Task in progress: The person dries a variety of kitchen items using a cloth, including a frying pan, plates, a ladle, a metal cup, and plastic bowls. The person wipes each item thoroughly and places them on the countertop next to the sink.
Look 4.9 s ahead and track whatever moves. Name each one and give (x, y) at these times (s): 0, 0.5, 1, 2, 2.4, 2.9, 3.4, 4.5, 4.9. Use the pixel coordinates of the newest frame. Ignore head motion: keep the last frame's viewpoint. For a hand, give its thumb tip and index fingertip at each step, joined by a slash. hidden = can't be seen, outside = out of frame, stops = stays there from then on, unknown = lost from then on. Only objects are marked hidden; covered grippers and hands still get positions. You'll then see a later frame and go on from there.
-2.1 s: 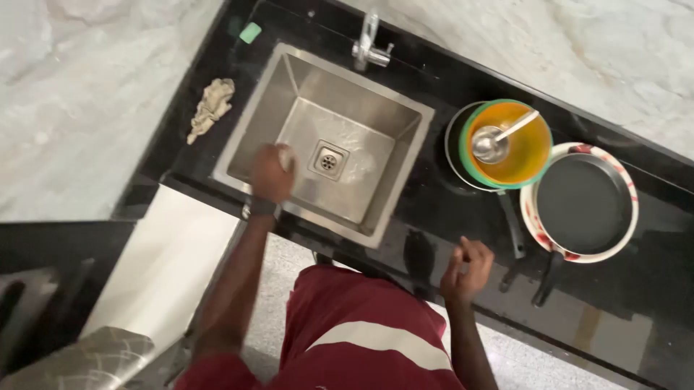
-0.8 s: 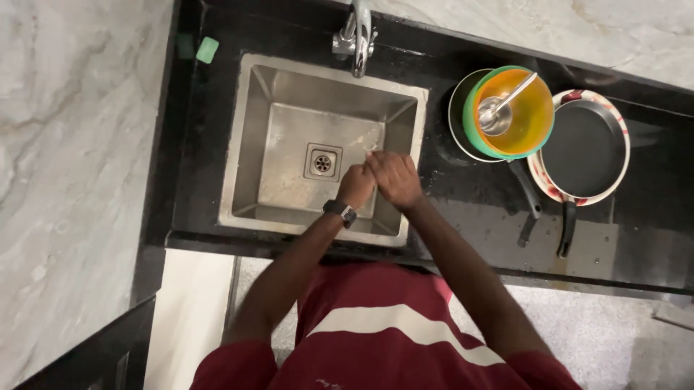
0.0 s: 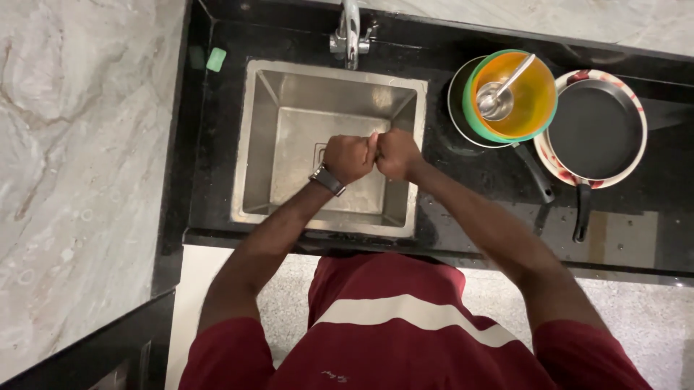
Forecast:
beige cloth: hidden hidden (499, 190) (670, 258) outside (670, 239) outside outside outside
red frying pan with black handle: (593, 131) (593, 131) (593, 131) (593, 131) (593, 131) (593, 131) (593, 131) (591, 131) (660, 136)
left hand: (377, 137)/(365, 157) (387, 154)/(377, 157) (476, 184)/(488, 180) (632, 245)/(635, 233) (648, 237)/(658, 229) (622, 268)/(620, 262) (649, 233)/(657, 208) (580, 203)/(564, 198) (630, 212)/(608, 207)
right hand: (379, 154)/(380, 154) (377, 169)/(379, 170) (490, 190)/(494, 184) (625, 263)/(615, 246) (661, 270)/(657, 261) (637, 260)/(639, 250) (669, 249)/(690, 231) (681, 223)/(683, 207) outside

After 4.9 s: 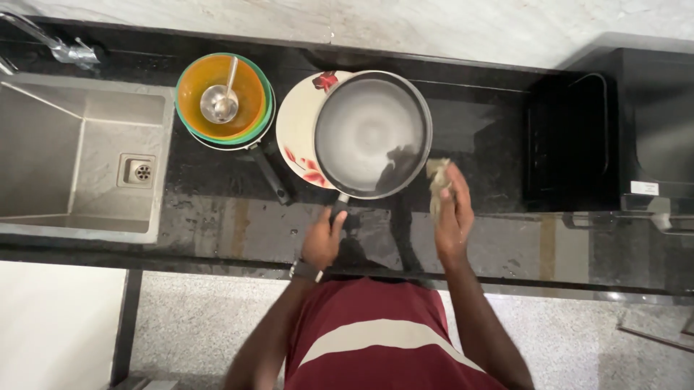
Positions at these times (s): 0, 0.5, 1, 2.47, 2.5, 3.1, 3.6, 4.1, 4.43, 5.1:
beige cloth: (438, 183) (436, 131) (380, 193) (443, 149) (427, 154) (448, 139) (386, 197) (484, 185) (420, 171) (415, 131)
red frying pan with black handle: (372, 135) (438, 169) (429, 163) (413, 182) (415, 182) (412, 163) (396, 135) (379, 126) (422, 135) (407, 179)
left hand: (343, 215)/(338, 212) (370, 241)/(360, 235) (354, 230)/(345, 222) (353, 243)/(340, 229) (355, 241)/(341, 228) (362, 232)/(349, 221) (356, 217)/(347, 209) (356, 222)/(350, 231) (370, 228)/(358, 228) (342, 257)/(334, 234)
right hand: (445, 191)/(450, 168) (413, 147)/(457, 112) (369, 224)/(367, 195) (443, 151)/(442, 146) (429, 157)/(429, 149) (448, 149)/(462, 126) (390, 205)/(395, 187) (505, 185)/(489, 185) (419, 180)/(420, 176) (420, 136)/(415, 126)

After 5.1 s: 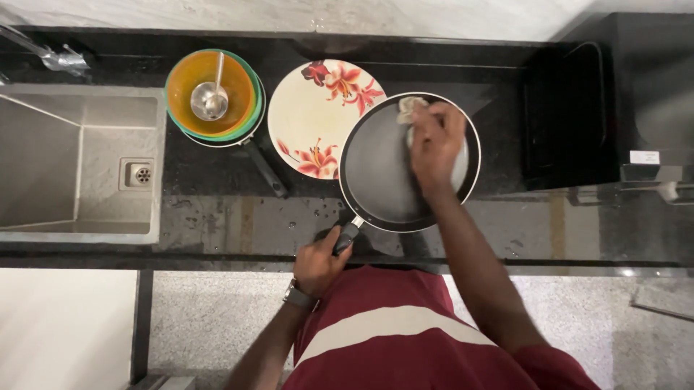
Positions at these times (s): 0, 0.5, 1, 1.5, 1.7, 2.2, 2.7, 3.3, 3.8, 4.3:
beige cloth: (412, 113) (356, 203) (432, 149) (348, 172) (363, 142) (391, 177) (420, 214) (378, 179) (421, 144) (463, 88)
red frying pan with black handle: (409, 163) (402, 152) (386, 151) (398, 153) (399, 152) (397, 164) (366, 118) (419, 109) (441, 154) (425, 155)
left hand: (350, 248)/(339, 225) (348, 237)/(336, 221) (336, 236)/(325, 221) (346, 241)/(333, 220) (349, 238)/(335, 219) (350, 240)/(336, 223) (336, 215)/(323, 205) (376, 231)/(376, 242) (386, 257)/(381, 252) (385, 259)/(387, 249)
right hand: (418, 118)/(411, 108) (364, 211)/(357, 203) (451, 153)/(440, 147) (352, 228)/(338, 183) (359, 178)/(352, 147) (429, 161)/(442, 134) (417, 223)/(424, 192) (371, 211)/(359, 190) (432, 152)/(418, 124) (466, 109)/(494, 75)

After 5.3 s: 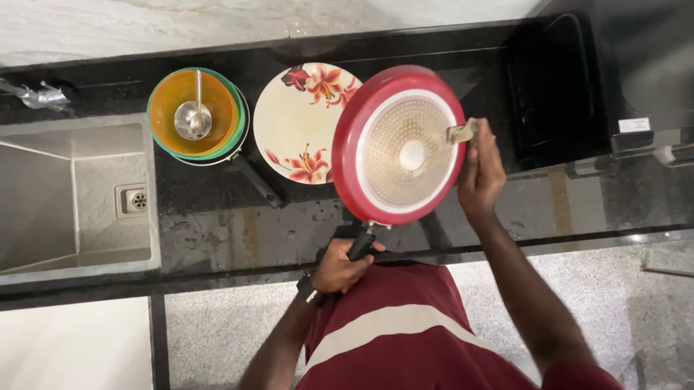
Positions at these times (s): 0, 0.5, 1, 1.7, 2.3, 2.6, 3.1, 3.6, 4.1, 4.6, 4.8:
beige cloth: (462, 133) hidden hidden (468, 165) hidden hidden hidden (384, 121) (446, 133) (429, 211) (440, 187)
red frying pan with black handle: (399, 145) (397, 150) (402, 156) (429, 160) (438, 196) (433, 202) (430, 187) (396, 120) (377, 126) (432, 123) (454, 112)
left hand: (371, 259)/(381, 251) (369, 260)/(373, 259) (373, 263)/(376, 262) (378, 261)/(374, 268) (378, 256)/(360, 278) (380, 255)/(364, 279) (379, 249)/(361, 274) (379, 217)/(368, 237) (348, 218)/(352, 245) (394, 191)/(397, 219) (423, 180)/(425, 198)
right hand: (467, 153)/(472, 128) (380, 163)/(374, 133) (441, 152)/(451, 127) (504, 138)/(466, 127) (461, 105)/(453, 143) (417, 125)/(436, 151) (417, 111)/(417, 123) (379, 162)/(384, 129) (435, 165)/(432, 157) (443, 180)/(423, 193) (454, 159)/(437, 169)

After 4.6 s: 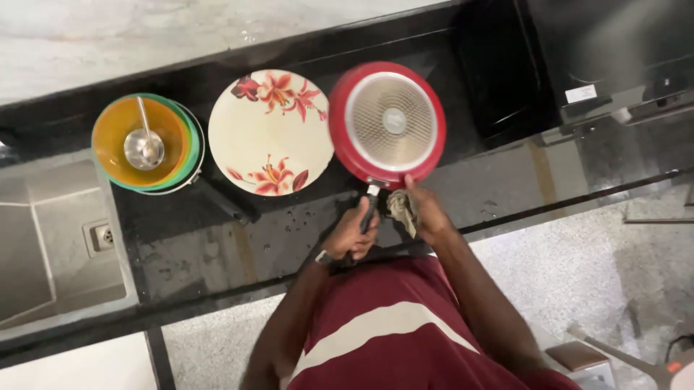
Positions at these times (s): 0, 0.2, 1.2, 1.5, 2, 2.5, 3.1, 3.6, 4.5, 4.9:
beige cloth: (402, 210) (411, 184) (420, 150) (420, 155) (428, 179) (269, 169) (285, 193) (272, 211) (220, 239) (132, 243)
red frying pan with black handle: (387, 124) (409, 107) (419, 84) (418, 84) (422, 89) (401, 83) stops
cream plate with red lilies: (271, 132) (271, 132) (271, 132) (271, 132) (271, 132) (271, 132) (273, 152) (267, 169) (154, 216) (169, 202)
left hand: (361, 198)/(371, 225) (390, 181)/(397, 197) (405, 147)/(397, 151) (411, 160)/(395, 153) (406, 170)/(383, 143) (282, 218)/(282, 222) (262, 235)/(259, 245) (262, 209)/(271, 210) (145, 274)/(137, 254) (127, 275)/(103, 250)
right hand: (411, 177)/(394, 193) (419, 154)/(404, 165) (424, 120)/(421, 137) (423, 121)/(420, 139) (421, 134)/(429, 148) (267, 192)/(257, 165) (287, 217)/(272, 206) (273, 235)/(261, 225) (227, 244)/(222, 221) (156, 287)/(129, 239)

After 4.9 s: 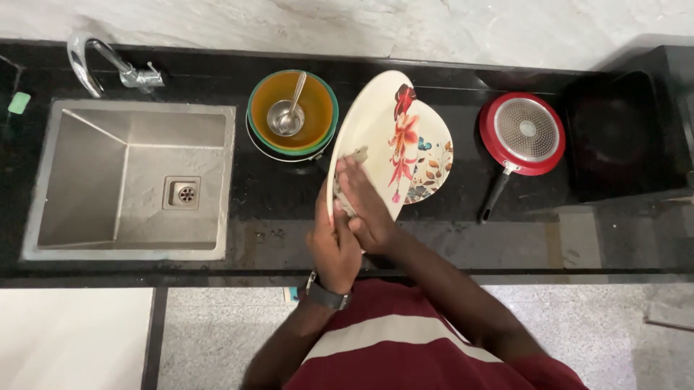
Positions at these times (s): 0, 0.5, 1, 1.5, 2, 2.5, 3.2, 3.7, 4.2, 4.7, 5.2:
beige cloth: (349, 177) (385, 157) (384, 157) (432, 146) (382, 224) (407, 198) (457, 147) (418, 198) (368, 223) (446, 129) (455, 118)
cream plate with red lilies: (374, 157) (387, 164) (401, 166) (389, 179) (356, 158) (407, 187) (410, 196) (396, 171) (370, 115) (398, 156) (402, 175)
left hand: (339, 202)/(329, 173) (356, 189)/(352, 169) (361, 194)/(359, 174) (351, 198)/(350, 180) (322, 180)/(318, 163) (367, 209)/(366, 198) (356, 229)/(355, 213) (335, 215)/(327, 203) (314, 207)/(298, 195) (341, 192)/(335, 179) (344, 192)/(342, 188)
right hand: (353, 222)/(344, 173) (392, 158)/(408, 129) (366, 178)/(369, 163) (424, 155)/(428, 141) (380, 212)/(374, 204) (367, 198)/(369, 189) (489, 143)/(457, 145) (452, 160)/(436, 147) (384, 192)/(363, 206) (454, 128)/(475, 95) (446, 128)/(471, 103)

